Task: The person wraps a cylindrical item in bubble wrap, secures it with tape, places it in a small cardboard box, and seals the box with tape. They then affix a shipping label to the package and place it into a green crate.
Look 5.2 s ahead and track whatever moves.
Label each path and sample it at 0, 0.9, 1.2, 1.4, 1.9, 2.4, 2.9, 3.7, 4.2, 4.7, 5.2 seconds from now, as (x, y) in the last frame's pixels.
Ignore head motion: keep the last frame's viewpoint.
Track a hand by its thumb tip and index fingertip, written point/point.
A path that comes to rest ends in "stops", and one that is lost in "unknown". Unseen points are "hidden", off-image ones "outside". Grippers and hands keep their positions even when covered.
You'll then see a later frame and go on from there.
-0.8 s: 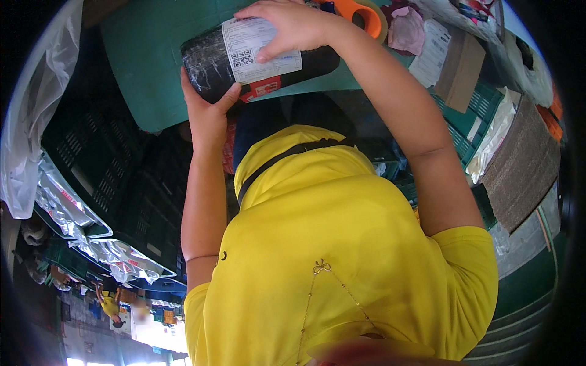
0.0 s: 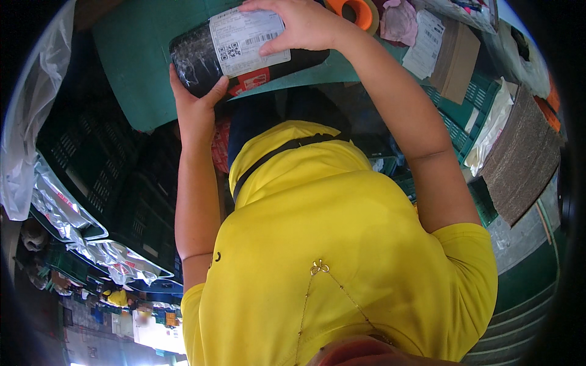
left hand: (223, 80)/(178, 62) (224, 80)/(179, 63) (227, 78)/(180, 65) (226, 78)/(179, 64) (226, 78)/(179, 63) (197, 65)/(186, 60) unknown
right hand: (267, 51)/(246, 8) (272, 45)/(248, 10) (307, 29)/(319, 2) (314, 56)/(330, 35) (308, 45)/(319, 32) (300, 43)/(311, 23) unknown

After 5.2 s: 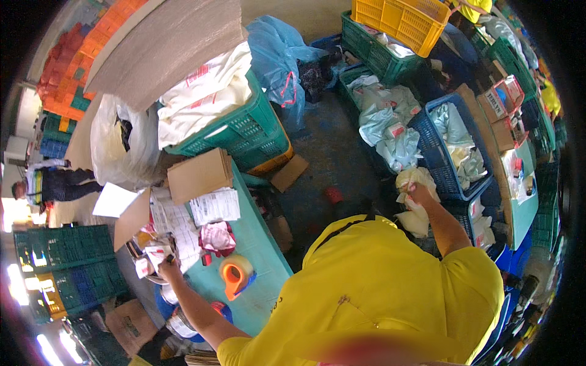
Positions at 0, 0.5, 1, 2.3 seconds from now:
yellow and black utility knife: (168, 260) (330, 125) (373, 78) outside
large blue plastic bag: (275, 62) (275, 62) (275, 62) (244, 42)
crumpled black plastic bag: (313, 80) (313, 80) (313, 80) (213, 16)
left hand: (170, 260)/(166, 259) (332, 149)/(328, 134) (316, 84)/(304, 87) (193, 16)/(188, 19)
right hand: (406, 190)/(409, 188) (342, 148)/(332, 126) (367, 93)/(371, 96) outside/(327, 1)

